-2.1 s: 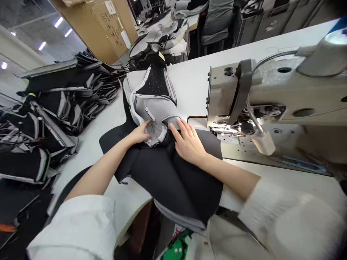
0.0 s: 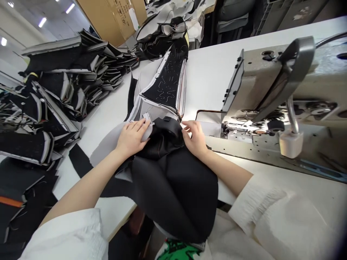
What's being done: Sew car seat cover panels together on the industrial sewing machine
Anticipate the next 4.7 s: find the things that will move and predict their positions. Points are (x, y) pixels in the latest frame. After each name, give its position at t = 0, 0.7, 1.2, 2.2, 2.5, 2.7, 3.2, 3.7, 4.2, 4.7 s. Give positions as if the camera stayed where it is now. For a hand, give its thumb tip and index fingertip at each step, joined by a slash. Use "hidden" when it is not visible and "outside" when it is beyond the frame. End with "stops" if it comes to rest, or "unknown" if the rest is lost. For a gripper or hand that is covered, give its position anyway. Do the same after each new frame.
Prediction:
black and grey car seat cover: (160, 137) (164, 138) (173, 133) (179, 132) (177, 133) (179, 134) (178, 133) (178, 134) (181, 133) (187, 132)
left hand: (147, 136)/(150, 121) (179, 134)/(183, 132) (199, 142)/(204, 141) (210, 149)/(215, 150) (211, 148)/(214, 149) (212, 151)/(217, 150) (209, 148)/(215, 148) (209, 148)/(214, 149) (215, 144)/(217, 146) (225, 143)/(224, 144)
right hand: (182, 131)/(179, 125) (175, 140)/(179, 127) (207, 183)/(194, 166) (215, 142)/(214, 144) (216, 144)/(214, 145) (219, 144)/(217, 147) (223, 147)/(215, 141) (224, 164)/(218, 158) (220, 163)/(211, 159) (229, 164)/(219, 158)

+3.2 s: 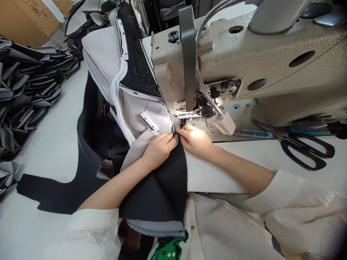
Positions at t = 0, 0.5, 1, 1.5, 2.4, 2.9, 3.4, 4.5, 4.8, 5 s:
black and grey car seat cover: (136, 136) (136, 137) (138, 135) (143, 133) (142, 133) (143, 131) (143, 128) (138, 127) stops
left hand: (170, 142)/(177, 140) (171, 141)/(177, 141) (175, 135)/(178, 136) (183, 132)/(184, 133) (183, 129)/(185, 130) (183, 131)/(184, 127) (184, 130)/(183, 130) (176, 147)/(183, 127) (175, 148)/(183, 132) (177, 144)/(184, 128)
right hand: (183, 136)/(177, 132) (187, 153)/(181, 148) (183, 153)/(176, 151) (191, 152)/(182, 148) (192, 148)/(182, 145) (195, 150)/(184, 145) (195, 154)/(183, 146) (167, 190)/(173, 181) (160, 201)/(165, 182) (159, 191)/(163, 176)

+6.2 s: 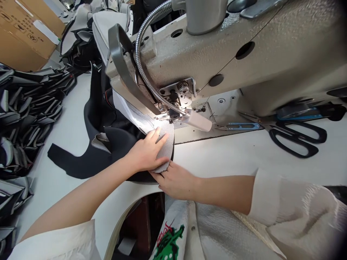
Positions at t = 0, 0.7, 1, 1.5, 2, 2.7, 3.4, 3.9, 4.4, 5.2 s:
black and grey car seat cover: (126, 126) (124, 126) (123, 122) (123, 119) (123, 119) (120, 113) (117, 110) (107, 106) (104, 128) (111, 140)
left hand: (166, 157)/(168, 136) (162, 155)/(168, 137) (166, 144)/(168, 128) (160, 150)/(169, 138) (167, 140)/(171, 132) (163, 134)/(167, 135) (154, 138)/(157, 126) (100, 145)/(107, 145) (126, 188)/(136, 189) (157, 130)/(159, 125)
right hand: (161, 183)/(150, 171) (159, 184)/(152, 170) (163, 172)/(153, 160) (164, 168)/(157, 158) (165, 157)/(161, 148) (168, 152)/(165, 144) (170, 144)/(163, 138) (145, 165)/(143, 159) (161, 167)/(162, 160) (165, 151)/(155, 145)

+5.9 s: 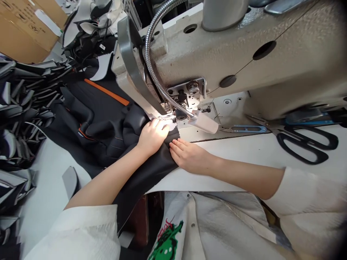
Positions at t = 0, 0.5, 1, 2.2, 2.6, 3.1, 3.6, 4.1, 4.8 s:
black and grey car seat cover: (114, 137) (114, 135) (113, 133) (103, 133) (103, 131) (103, 134) (108, 132) (111, 130) (111, 132)
left hand: (164, 129)/(166, 129) (170, 127)/(172, 129) (167, 128)/(170, 127) (161, 134)/(158, 138) (164, 137)/(159, 140) (164, 138)/(158, 140) (168, 136)/(167, 136) (163, 124)/(166, 125) (166, 131)/(175, 128)
right hand: (176, 155)/(170, 149) (179, 148)/(171, 141) (167, 150)/(162, 140) (179, 124)/(174, 125) (180, 123)/(175, 125) (175, 124)/(174, 125) (179, 134)/(179, 134) (181, 142)/(171, 134) (175, 149)/(170, 136)

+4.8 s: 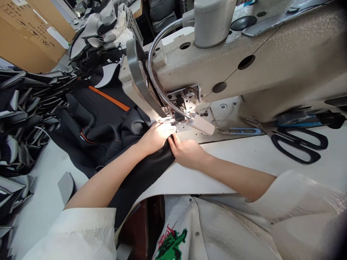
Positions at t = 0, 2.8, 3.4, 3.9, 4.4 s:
black and grey car seat cover: (114, 136) (89, 190) (88, 174) (68, 189) (100, 198)
left hand: (166, 134)/(175, 132) (105, 223)/(102, 229) (110, 185)/(120, 162) (60, 182)/(71, 185) (117, 191)/(118, 197)
right hand: (175, 152)/(169, 139) (161, 198)/(144, 186) (153, 172)/(139, 166) unknown

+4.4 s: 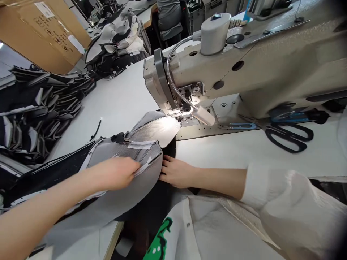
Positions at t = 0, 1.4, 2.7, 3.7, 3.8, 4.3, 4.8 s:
black and grey car seat cover: (117, 177) (135, 168) (156, 149) (155, 154) (152, 158) (131, 170) (137, 166)
left hand: (131, 172)/(132, 177) (174, 133)/(179, 124) (174, 136)/(178, 128) (174, 134)/(179, 127) (175, 134)/(180, 127) (166, 146)/(171, 141) (168, 148)/(173, 138)
right hand: (170, 181)/(160, 177) (173, 157)/(165, 153) outside outside outside (173, 131)/(170, 134) (181, 143)/(173, 145)

